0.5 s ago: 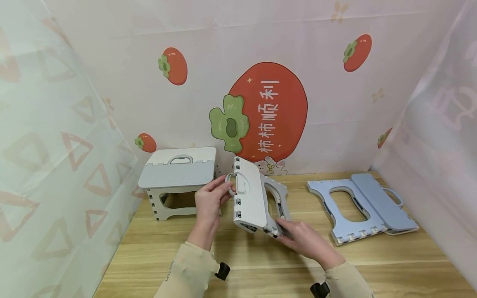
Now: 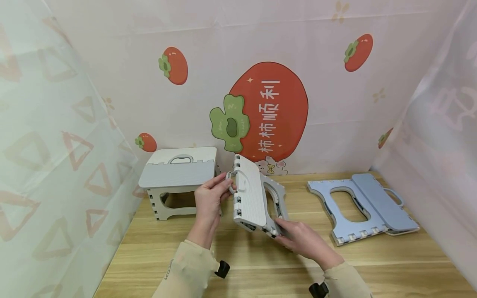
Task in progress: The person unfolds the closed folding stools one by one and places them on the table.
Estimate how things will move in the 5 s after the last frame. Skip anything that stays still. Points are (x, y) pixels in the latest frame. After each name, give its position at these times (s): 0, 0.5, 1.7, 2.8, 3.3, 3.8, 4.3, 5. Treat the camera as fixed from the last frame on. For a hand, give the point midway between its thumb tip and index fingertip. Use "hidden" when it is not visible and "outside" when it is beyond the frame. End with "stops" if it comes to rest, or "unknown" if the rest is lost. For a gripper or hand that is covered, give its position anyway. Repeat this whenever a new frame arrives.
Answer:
left hand: (226, 177) (227, 175) (234, 168) (238, 164) (240, 163) (243, 163) (247, 163) (253, 163)
right hand: (271, 230) (270, 230) (267, 230) (263, 230) (261, 230) (258, 231) stops

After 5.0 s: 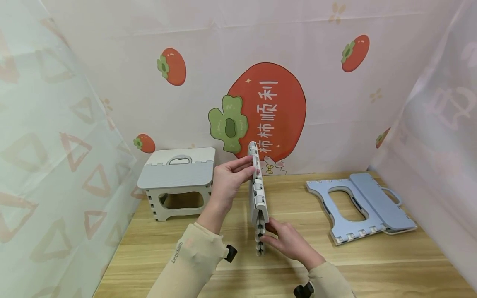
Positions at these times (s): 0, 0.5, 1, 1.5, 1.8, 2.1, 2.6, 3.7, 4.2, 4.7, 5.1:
left hand: (251, 163) (247, 164) (239, 181) (241, 205) (246, 213) (250, 217) (252, 221) (256, 225) (254, 225) (251, 225) (248, 225)

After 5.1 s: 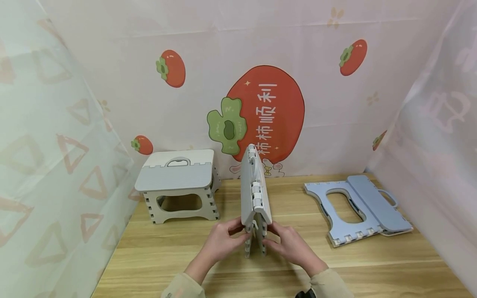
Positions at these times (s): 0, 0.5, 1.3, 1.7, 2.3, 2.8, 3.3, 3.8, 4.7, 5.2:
left hand: (247, 228) (245, 227) (243, 228) (241, 229) (240, 229) (238, 229) (237, 229) (235, 229) stops
right hand: (258, 234) (260, 233) (263, 234) (265, 234) (266, 233) (267, 232) (268, 233) stops

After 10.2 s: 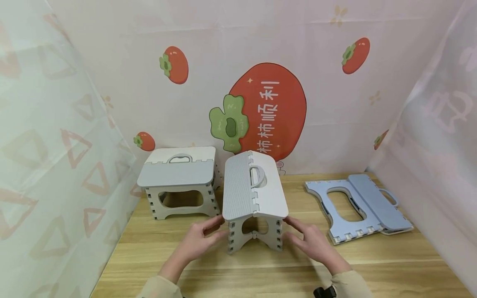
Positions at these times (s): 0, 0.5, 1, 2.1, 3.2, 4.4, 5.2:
left hand: (221, 226) (204, 217) (210, 204) (234, 194) stops
right hand: (281, 226) (291, 216) (288, 204) (263, 191) (254, 192) stops

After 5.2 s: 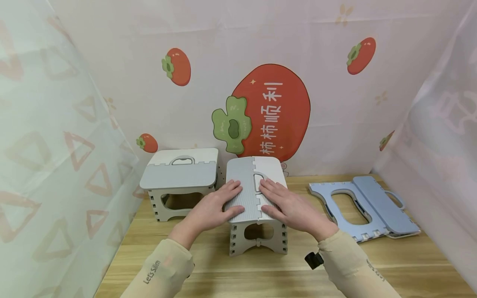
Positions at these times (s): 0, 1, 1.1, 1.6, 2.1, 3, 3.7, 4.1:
white and gray folding stool: (257, 200) (258, 200) (257, 200) (257, 201) (257, 201) (263, 201) (266, 200) (267, 197)
right hand: (258, 199) (258, 199) (258, 199) (255, 207) (251, 218) (268, 216) (284, 207) (290, 201)

